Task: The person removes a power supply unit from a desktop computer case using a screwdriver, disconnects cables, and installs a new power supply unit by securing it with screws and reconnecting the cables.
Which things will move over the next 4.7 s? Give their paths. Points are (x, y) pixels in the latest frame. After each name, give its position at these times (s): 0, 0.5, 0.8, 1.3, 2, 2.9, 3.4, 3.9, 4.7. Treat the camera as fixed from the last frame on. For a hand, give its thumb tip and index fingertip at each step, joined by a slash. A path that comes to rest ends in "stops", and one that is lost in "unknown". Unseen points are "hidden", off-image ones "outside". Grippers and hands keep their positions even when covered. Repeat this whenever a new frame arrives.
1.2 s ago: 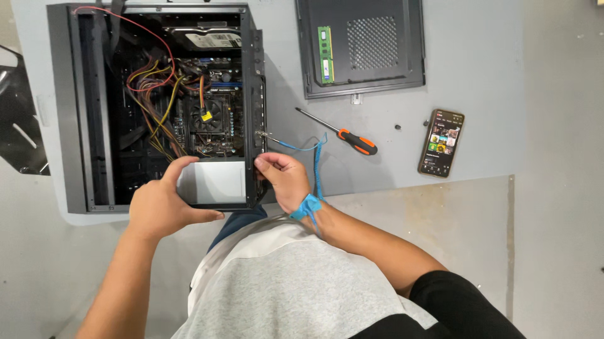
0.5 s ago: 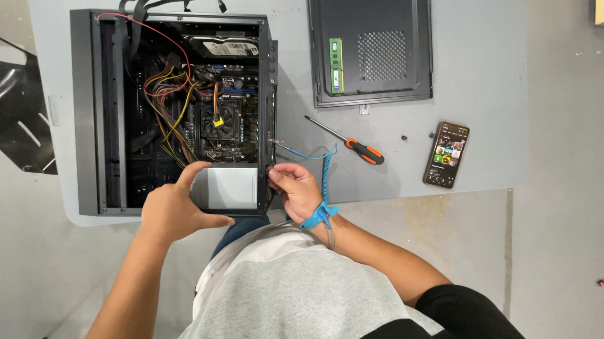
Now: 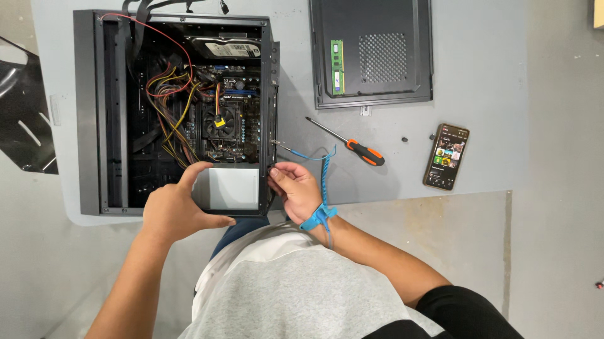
orange and black screwdriver: (354, 145) (354, 145) (354, 145) (354, 145) (354, 145) (354, 145) (354, 145) (354, 145) (344, 152)
right hand: (273, 170)/(277, 165) (273, 171)/(271, 168) (275, 175)/(274, 169) (274, 173)/(275, 168) (273, 170)/(274, 171) (288, 168)/(286, 164) (284, 165)/(282, 179) (286, 171)/(287, 167) (343, 146)/(340, 149)

